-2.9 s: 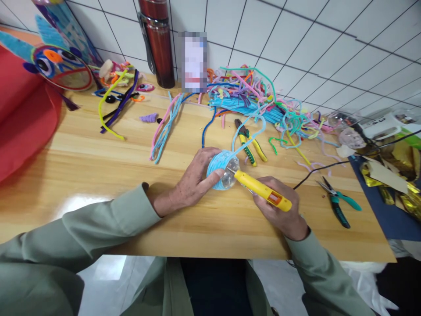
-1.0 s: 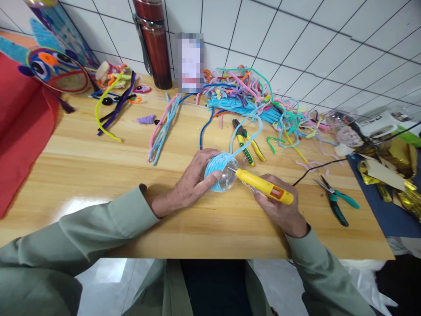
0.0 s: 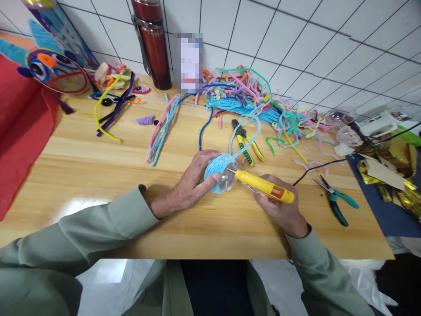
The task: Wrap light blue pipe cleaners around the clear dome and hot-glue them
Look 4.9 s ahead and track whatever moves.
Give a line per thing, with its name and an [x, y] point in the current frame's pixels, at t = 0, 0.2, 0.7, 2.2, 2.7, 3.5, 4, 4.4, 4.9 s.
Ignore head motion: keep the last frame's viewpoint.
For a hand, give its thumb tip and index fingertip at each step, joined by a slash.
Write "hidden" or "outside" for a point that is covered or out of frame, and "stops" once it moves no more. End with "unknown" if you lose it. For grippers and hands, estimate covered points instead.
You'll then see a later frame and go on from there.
yellow hot glue gun: [264, 186] [267, 187] [264, 188] [279, 173] [276, 179] stops
right hand: [254, 188]/[255, 191] [255, 187]/[255, 190] [254, 188]/[254, 190] [280, 184]/[277, 170] [255, 172]/[252, 165] [237, 181]/[224, 168] [235, 182]/[226, 168] [232, 185]/[226, 171] [229, 187]/[223, 175]

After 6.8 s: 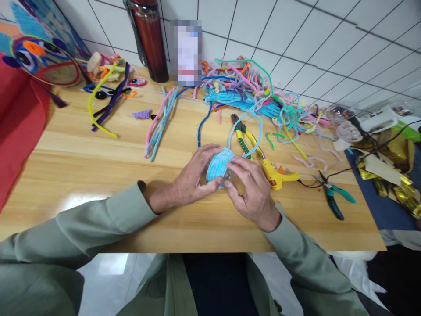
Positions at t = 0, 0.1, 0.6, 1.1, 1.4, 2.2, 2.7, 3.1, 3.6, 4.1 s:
left hand: [222, 181]/[225, 152] [223, 182]/[225, 153] [222, 184]/[228, 154] [221, 185]/[227, 155] [221, 184]/[227, 155] [221, 183]/[227, 157] [219, 185]/[232, 165] [218, 185]/[232, 166] [219, 186]/[230, 166] [219, 186]/[235, 169]
right hand: [228, 180]/[224, 164] [228, 180]/[225, 164] [228, 184]/[224, 167] [228, 183]/[227, 165] [228, 182]/[232, 160] [232, 179]/[236, 159] [234, 178]/[240, 155] [240, 166]/[235, 162] [237, 162]/[233, 162] [238, 162]/[232, 163]

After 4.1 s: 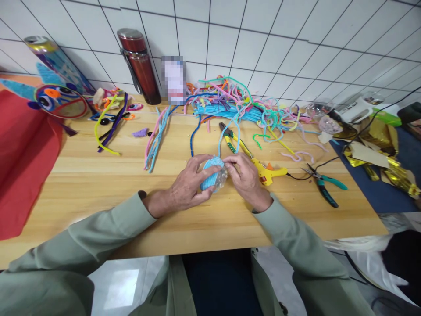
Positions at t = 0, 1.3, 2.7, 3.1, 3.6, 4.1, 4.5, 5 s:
clear dome wrapped in light blue pipe cleaners: [213, 176] [214, 175] [208, 175] [208, 176] [209, 177] [206, 164] [210, 169] [209, 171]
left hand: [212, 187]/[222, 169] [214, 186]/[221, 161] [211, 172]/[208, 158] [211, 173]/[209, 159] [211, 173]/[209, 161] [194, 152]/[201, 153] [199, 162]/[203, 154] [200, 164]/[202, 154]
right hand: [226, 163]/[221, 164] [226, 163]/[223, 164] [224, 166]/[218, 167] [224, 167]/[218, 169] [225, 167]/[218, 170] [259, 152]/[255, 146] [272, 170]/[272, 172] [292, 165]/[293, 167]

